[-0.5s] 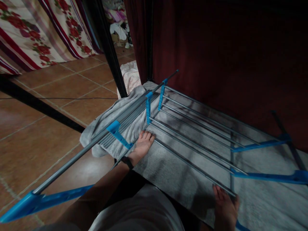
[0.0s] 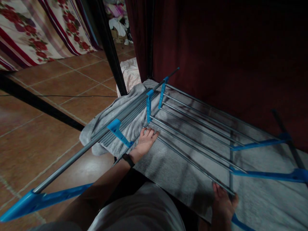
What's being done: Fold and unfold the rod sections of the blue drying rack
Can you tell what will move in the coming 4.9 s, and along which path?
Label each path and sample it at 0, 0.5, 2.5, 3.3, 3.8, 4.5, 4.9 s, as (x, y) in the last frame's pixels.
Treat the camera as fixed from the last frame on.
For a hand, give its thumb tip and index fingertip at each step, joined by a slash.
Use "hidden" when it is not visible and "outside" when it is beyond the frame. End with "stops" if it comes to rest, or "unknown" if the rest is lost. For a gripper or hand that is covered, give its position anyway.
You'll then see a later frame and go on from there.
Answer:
gray metal rod: (185, 157) (182, 154) (182, 150) (183, 151) (183, 153) (184, 153) (184, 155)

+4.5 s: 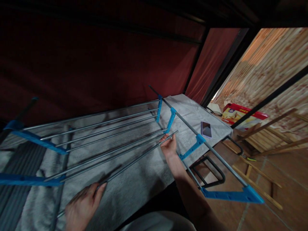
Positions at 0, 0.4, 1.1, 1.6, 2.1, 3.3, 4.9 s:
gray metal rod: (126, 167) (128, 168) (125, 167) (125, 167) (130, 162) (138, 163) (119, 171)
left hand: (102, 186)/(98, 188) (106, 186)/(100, 189) (105, 185)/(103, 184) (105, 184)/(103, 184) (100, 180)/(105, 176) (105, 188)/(115, 180) unknown
right hand: (174, 133)/(169, 136) (174, 134)/(167, 139) (158, 145)/(160, 141) (159, 146)/(162, 143) (161, 146)/(163, 145) unknown

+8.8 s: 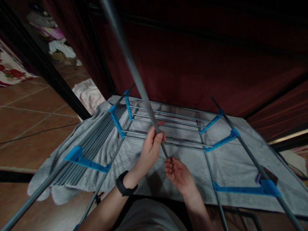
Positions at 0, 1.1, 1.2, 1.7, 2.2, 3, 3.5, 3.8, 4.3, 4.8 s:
gray metal rod: (140, 87) (162, 152) (162, 153) (157, 155) (157, 154) (157, 154) (157, 154) (158, 153) (194, 138) (197, 90)
left hand: (161, 134)/(163, 125) (164, 156)/(168, 152) (163, 157)/(168, 153) (147, 157)/(151, 158) (141, 156)/(141, 154) (143, 160)/(143, 155) (142, 160)/(143, 156) (144, 158)/(143, 154) (156, 152)/(154, 149) (155, 147)/(154, 144)
right hand: (172, 158)/(168, 160) (189, 157)/(191, 156) (189, 157)/(191, 156) (188, 158)/(189, 159) (192, 157)/(193, 157) (202, 155)/(199, 157) (203, 155)/(201, 159) (200, 154)/(199, 157) (177, 145)/(176, 141) (186, 137)/(184, 128)

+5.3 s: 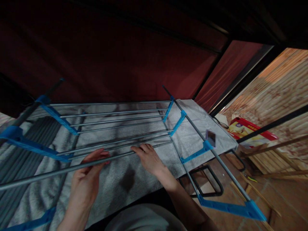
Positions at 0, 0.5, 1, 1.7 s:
gray metal rod: (99, 162) (111, 162) (111, 165) (114, 163)
left hand: (104, 160)/(101, 151) (95, 165)/(92, 167) (94, 173)/(92, 171) (85, 178)/(84, 173)
right hand: (140, 154)/(130, 149) (151, 152)/(145, 147) (169, 145)/(172, 145) (169, 145)/(171, 147)

